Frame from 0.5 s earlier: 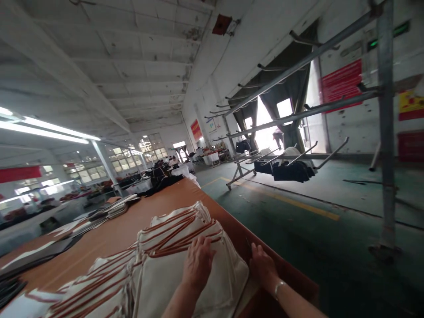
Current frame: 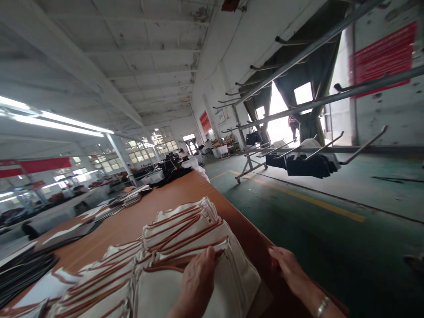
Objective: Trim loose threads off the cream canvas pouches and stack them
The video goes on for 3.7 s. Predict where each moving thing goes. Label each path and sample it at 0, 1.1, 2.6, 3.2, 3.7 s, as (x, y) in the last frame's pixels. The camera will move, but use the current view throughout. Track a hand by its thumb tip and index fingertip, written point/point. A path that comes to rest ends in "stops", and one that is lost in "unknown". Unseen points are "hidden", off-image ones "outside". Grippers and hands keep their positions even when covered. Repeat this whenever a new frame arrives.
red-handled thread snips: (274, 262) (215, 268) outside outside outside
cream canvas pouch with brown trim: (174, 294) hidden outside outside outside
right hand: (270, 250)/(268, 253) (222, 271)/(219, 268) outside outside outside

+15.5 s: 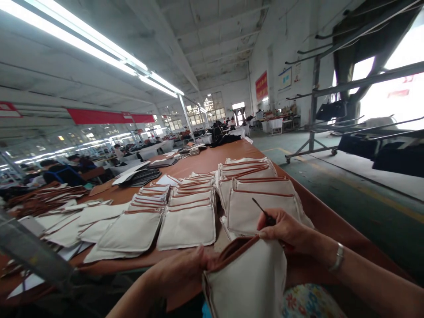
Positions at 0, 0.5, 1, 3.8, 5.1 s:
red-handled thread snips: (265, 215) (268, 238) (272, 249) hidden (252, 235)
cream canvas pouch with brown trim: (246, 281) (273, 285) (277, 283) (231, 137) hidden
cream canvas pouch with brown trim: (262, 210) (262, 210) (262, 210) (262, 210) (235, 271)
left hand: (215, 255)/(221, 277) (273, 310)/(257, 285) (276, 285)/(263, 278) (259, 204)/(264, 194) (235, 256)/(236, 252)
right hand: (258, 237)/(260, 233) (266, 261)/(256, 253) (274, 277)/(270, 272) (252, 132)/(252, 136) (250, 269)/(250, 253)

